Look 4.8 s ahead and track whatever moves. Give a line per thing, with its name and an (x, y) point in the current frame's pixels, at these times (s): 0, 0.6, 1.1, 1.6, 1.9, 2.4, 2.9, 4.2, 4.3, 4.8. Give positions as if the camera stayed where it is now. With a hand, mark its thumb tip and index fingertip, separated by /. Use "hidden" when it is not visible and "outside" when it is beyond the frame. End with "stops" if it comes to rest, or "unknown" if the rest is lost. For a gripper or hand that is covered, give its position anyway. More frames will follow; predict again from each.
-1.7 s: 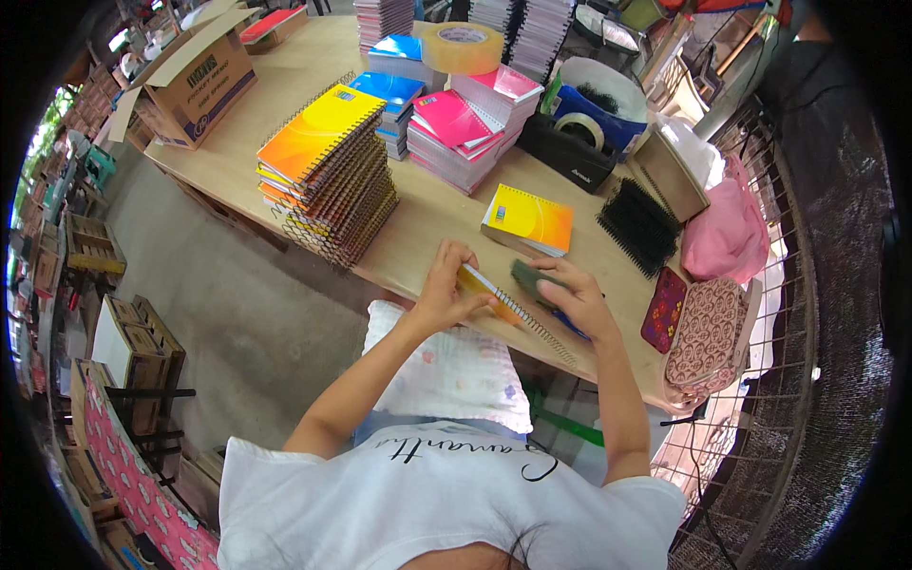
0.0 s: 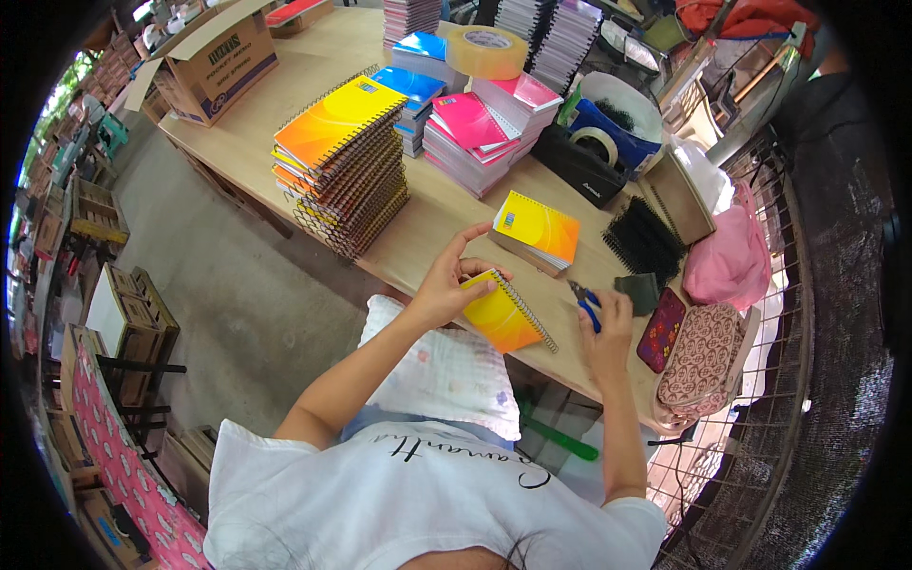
blue-handled cutting pliers: (586, 302) (538, 297) (594, 322) (582, 325) stops
yellow-orange notebook: (503, 312) (502, 313) (319, 67) (335, 120) stops
yellow-orange notebook: (537, 227) (537, 227) (537, 227) (537, 227) (542, 225) (514, 226) (503, 282) (500, 287) (501, 287) (493, 291)
black spiral binding coil: hidden hidden hidden hidden hidden (643, 243) (573, 297) (553, 304) (550, 305) (545, 313)
left hand: (496, 286)/(490, 225) (498, 287)/(496, 232) (277, 58)/(272, 39) (411, 193)/(402, 152) (520, 208)/(502, 192) (479, 219)/(486, 180) (485, 274)/(484, 262) (481, 273)/(479, 264) (483, 274)/(480, 265) (493, 292)/(477, 268)
right hand: (571, 319)/(590, 294) (544, 308)/(546, 283) (598, 322)/(605, 305) (601, 305)/(610, 292) (610, 253)/(619, 244) (648, 238)/(653, 228) (562, 297)/(560, 284) (542, 306)/(542, 295) (540, 302)/(544, 292) (620, 293)/(648, 279)

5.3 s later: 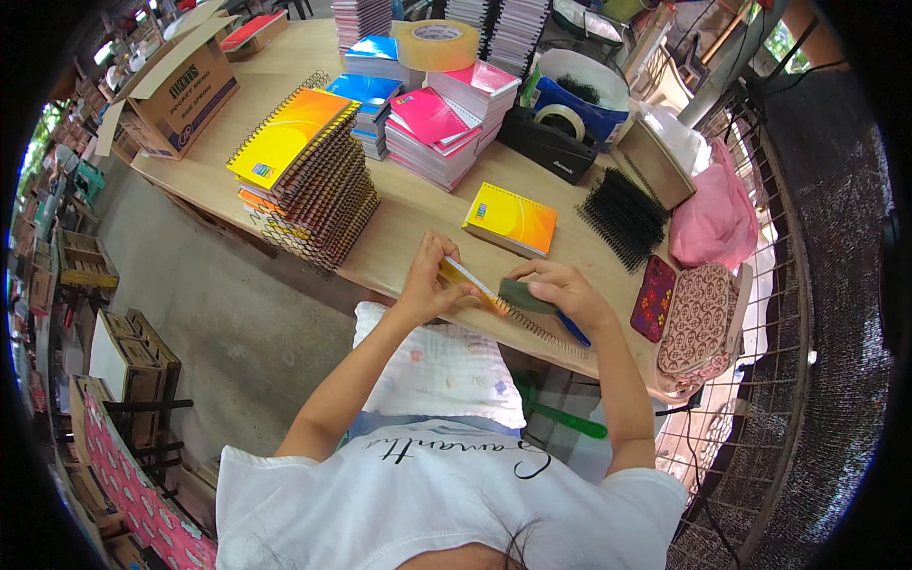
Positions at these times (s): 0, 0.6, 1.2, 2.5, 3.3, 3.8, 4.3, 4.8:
blue-handled cutting pliers: (571, 326) (571, 326) (571, 326) (571, 326) (571, 326) (571, 326) (535, 281) (507, 272)
dark green rubber pad: (526, 295) (511, 291) (523, 278) (508, 280) (490, 262) (605, 257) stops
yellow-orange notebook: (472, 285) (480, 293) (485, 293) (483, 290) (486, 296) (484, 294) (484, 307) (480, 311)
black spiral binding coil: (533, 326) (530, 318) (532, 316) (523, 311) (513, 299) (505, 283) (510, 297) (508, 303)
left hand: (478, 290)/(454, 257) (486, 296)/(461, 262) (488, 294)/(465, 264) (461, 268)/(456, 250) (463, 276)/(458, 253) (464, 269)/(454, 224) (473, 278)/(458, 225) (476, 278)/(457, 219)
right hand: (531, 284)/(520, 283) (533, 274)/(522, 279) (539, 272)/(529, 262) (531, 262)/(514, 261) (505, 256)/(496, 260) (600, 271)/(612, 251) (548, 290)/(552, 258) (528, 290)/(522, 263)

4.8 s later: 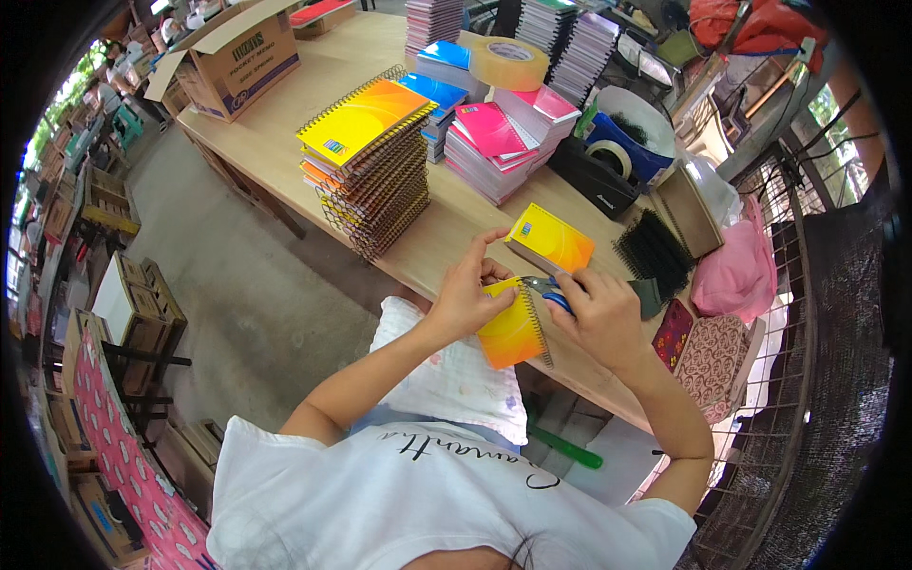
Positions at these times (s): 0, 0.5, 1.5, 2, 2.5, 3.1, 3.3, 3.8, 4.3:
blue-handled cutting pliers: (549, 289) (622, 298) (572, 326) stops
dark green rubber pad: (646, 298) (646, 298) (646, 298) (646, 298) (646, 298) (646, 298) (646, 298) (638, 282) (575, 307)
yellow-orange notebook: (509, 323) (344, 158) (364, 116) stops
yellow-orange notebook: (551, 238) (551, 238) (547, 235) (513, 286) (514, 294) (515, 297) (517, 297) (514, 302) (511, 305)
black spiral binding coil: (534, 321) (487, 266) (368, 138) stops
black spiral binding coil: hidden hidden hidden (652, 224) (578, 312) (572, 318) (576, 323) (569, 339) (567, 347)
left hand: (512, 292)/(503, 232) (418, 69)/(425, 64) (523, 218)/(509, 196) (490, 278)/(500, 257) (507, 283)/(500, 267) (505, 288)/(500, 273) (506, 289)/(502, 275) (519, 306)/(498, 272) (519, 308)/(499, 274)
right hand: (558, 310)/(558, 284) (619, 311)/(631, 279) (623, 250)/(634, 243) (654, 235)/(653, 229) (564, 308)/(562, 297) (560, 312)/(561, 302) (550, 316)/(558, 302) (625, 296)/(634, 280) (563, 318)/(555, 305)

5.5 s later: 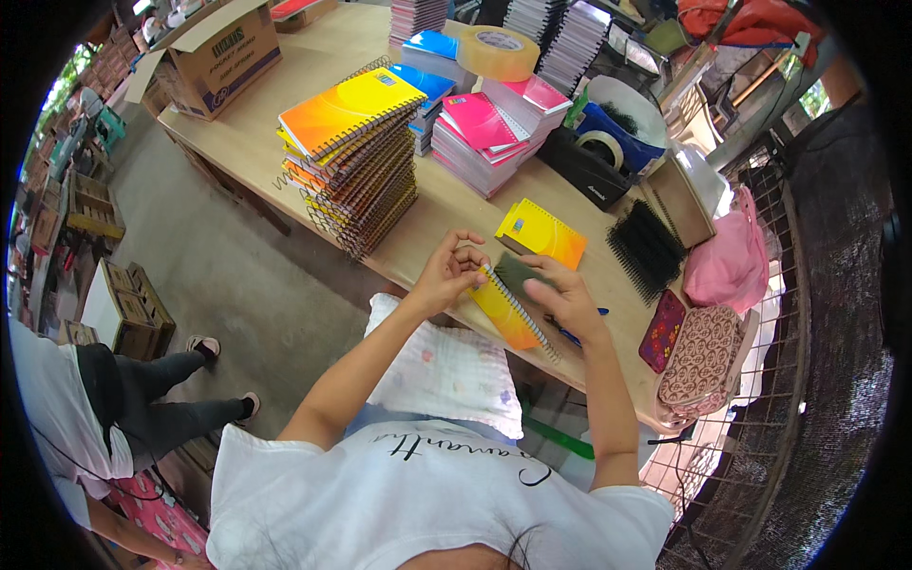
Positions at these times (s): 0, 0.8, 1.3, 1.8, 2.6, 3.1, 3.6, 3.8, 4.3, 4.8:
blue-handled cutting pliers: (571, 335) (582, 304) (555, 301) (605, 318) (588, 322) stops
dark green rubber pad: (523, 282) (640, 295) (640, 295) (640, 295) (640, 295) (640, 295) (640, 295) (640, 295) (640, 295) (578, 292)
yellow-orange notebook: (503, 309) (510, 314) (514, 312) (358, 27) (343, 102) stops
yellow-orange notebook: (543, 234) (543, 234) (543, 234) (543, 234) (547, 237) (509, 282) (511, 286) (512, 287) (514, 290) (504, 293)
black spiral binding coil: (522, 312) (535, 312) (539, 310) outside (331, 81) stops
black spiral binding coil: hidden hidden hidden hidden hidden (605, 287) (573, 307) (571, 307) (568, 312) (548, 338)
left hand: (486, 279)/(480, 242) (508, 285)/(499, 227) (512, 281)/(509, 228) (286, 32)/(296, 11) (519, 215)/(512, 203) (477, 274)/(497, 256) (500, 273)/(497, 261) (500, 273)/(498, 261) (503, 281)/(499, 265) (510, 298)/(493, 264)
right hand: (534, 283)/(521, 269) (578, 315)/(591, 283) (558, 310)/(560, 283) (602, 318)/(608, 302) (617, 250)/(623, 246) (605, 288)/(598, 270) (565, 305)/(561, 297) (561, 310)/(558, 296) (560, 301)/(568, 291) (565, 318)/(556, 300)

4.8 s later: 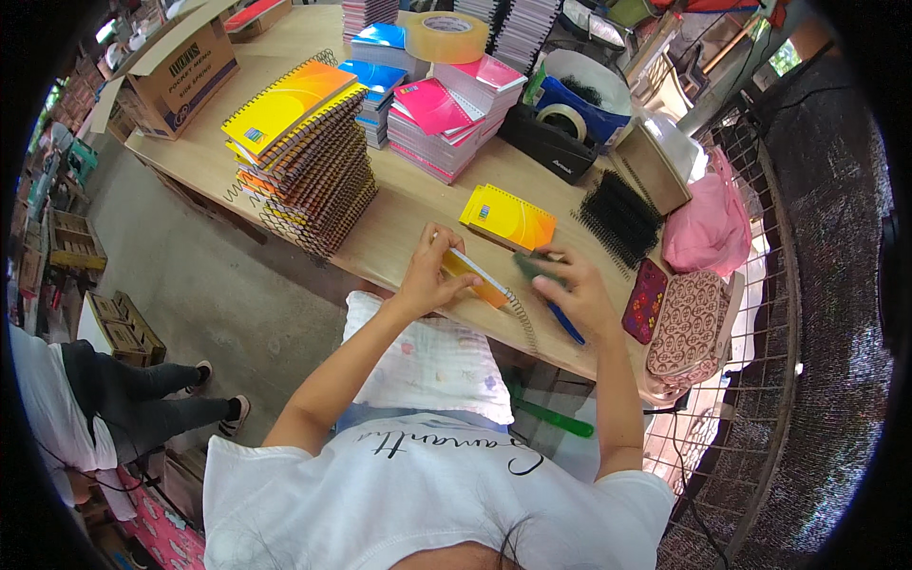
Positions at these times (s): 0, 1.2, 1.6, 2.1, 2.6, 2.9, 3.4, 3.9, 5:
blue-handled cutting pliers: (564, 321) (564, 321) (564, 321) (567, 297) (512, 268) (521, 285) (515, 278) (550, 322) (544, 320)
dark green rubber pad: (539, 271) (505, 267) (571, 245) (608, 255) stops
yellow-orange notebook: (475, 279) (481, 293) (482, 300) (484, 297) (481, 304) (492, 302) (481, 300) (269, 124) (291, 113)
black spiral binding coil: (523, 321) (505, 302) (504, 298) (509, 290) (507, 299) (518, 294) (508, 293) (270, 152) (315, 128)
left hand: (480, 283)/(460, 250) (461, 268)/(453, 227) (465, 274)/(456, 226) (470, 270)/(450, 205) (474, 271)/(452, 202) (488, 271)/(467, 201) (481, 268)/(460, 200) (348, 47)/(351, 51) (233, 74)/(288, 69)
right hand: (537, 299)/(527, 281) (510, 278)/(498, 264) (555, 265)/(558, 244) (560, 305)/(572, 279) (524, 275)/(520, 246) (523, 290)/(528, 259) (530, 282)/(529, 257) (557, 323)/(561, 300) (352, 49)/(409, 51)

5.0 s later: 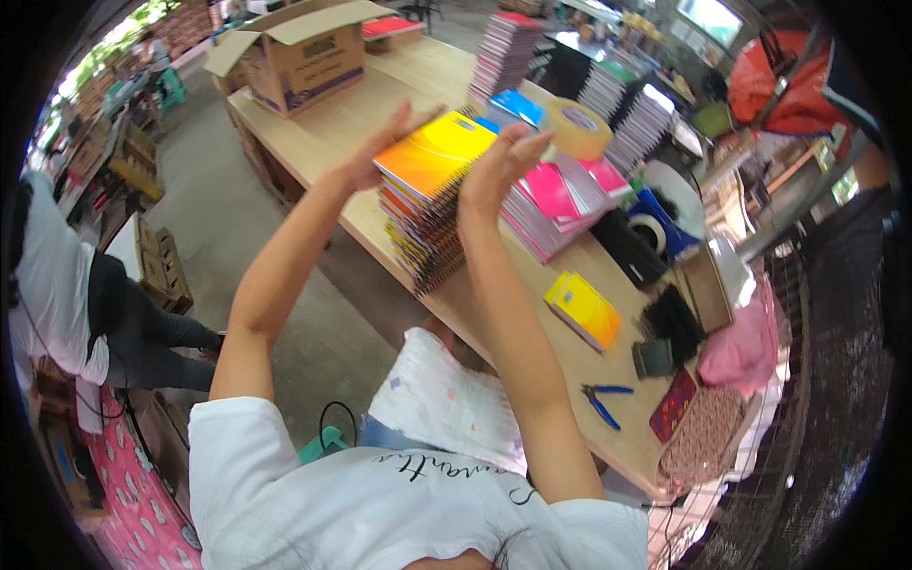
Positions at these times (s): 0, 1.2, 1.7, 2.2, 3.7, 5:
dark green rubber pad: (653, 358) (653, 358) (653, 358) (653, 358) (587, 363) (623, 321)
yellow-orange notebook: (584, 309) (562, 331) (556, 334) (556, 335) (559, 356) (554, 372)
black spiral binding coil: hidden (644, 319) (605, 357) (600, 360) (592, 399) (574, 376)
left hand: (400, 94)/(441, 109) (536, 321)/(547, 305) (549, 323)/(547, 311) (547, 325)/(545, 313) (564, 369)/(553, 332) (551, 349)/(558, 311)
right hand: (520, 125)/(551, 138) (650, 325)/(648, 312) (595, 355)/(596, 346) (586, 358)/(590, 349) (604, 380)/(590, 363) (622, 330)/(621, 316)

